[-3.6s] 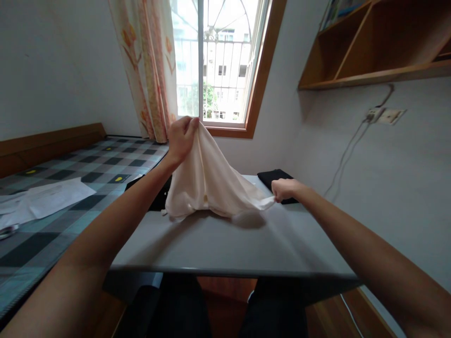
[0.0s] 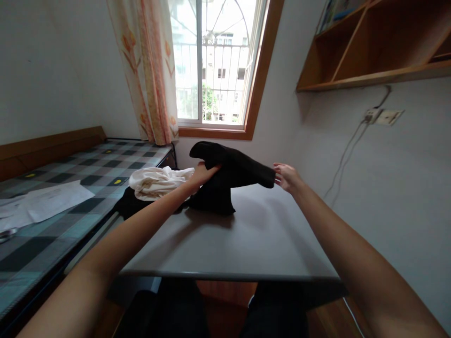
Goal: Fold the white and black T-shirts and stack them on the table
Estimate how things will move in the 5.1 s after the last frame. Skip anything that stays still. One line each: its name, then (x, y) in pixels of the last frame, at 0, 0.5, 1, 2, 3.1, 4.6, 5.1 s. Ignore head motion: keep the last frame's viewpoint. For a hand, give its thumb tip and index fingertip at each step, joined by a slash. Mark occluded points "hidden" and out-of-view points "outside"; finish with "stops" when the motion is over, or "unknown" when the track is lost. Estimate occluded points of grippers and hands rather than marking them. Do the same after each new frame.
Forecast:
black T-shirt with pink lettering: (225, 175) (227, 193) (225, 195) (240, 226) (213, 183) (162, 182) (164, 184)
right hand: (272, 160)/(269, 162) (239, 182)/(240, 177) (239, 180)/(243, 183) (265, 204)/(259, 201) (258, 164)/(254, 157) (251, 196)/(248, 195) (245, 196)/(250, 188)

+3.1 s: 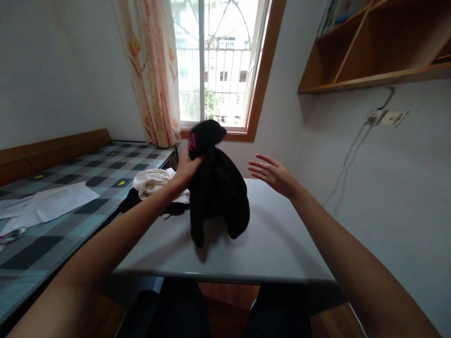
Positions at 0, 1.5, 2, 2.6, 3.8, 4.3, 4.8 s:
black T-shirt with pink lettering: (215, 184) (165, 183) (167, 184) (167, 184) (170, 187) (181, 160) (229, 210)
left hand: (206, 153)/(201, 143) (197, 180)/(194, 174) (231, 220)/(231, 205) unknown
right hand: (260, 165)/(255, 159) (253, 197)/(250, 196) (247, 197)/(252, 190) (245, 198)/(251, 192) (250, 197)/(253, 190) (250, 188)/(247, 186) (252, 196)/(248, 195)

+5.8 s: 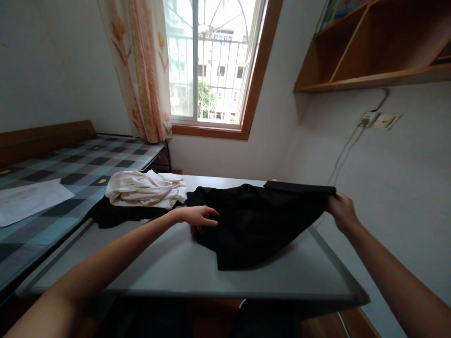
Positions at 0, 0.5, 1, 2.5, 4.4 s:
black T-shirt with pink lettering: (254, 220) (260, 243) (246, 222) (247, 231) (218, 230)
left hand: (217, 225)/(219, 217) (220, 210)/(225, 200) (203, 166)/(204, 166) (203, 200)/(205, 194) (197, 183)/(205, 175)
right hand: (323, 194)/(320, 196) (293, 224)/(286, 211) (314, 179)/(317, 184) (283, 195)/(281, 193) (230, 178)/(227, 175)

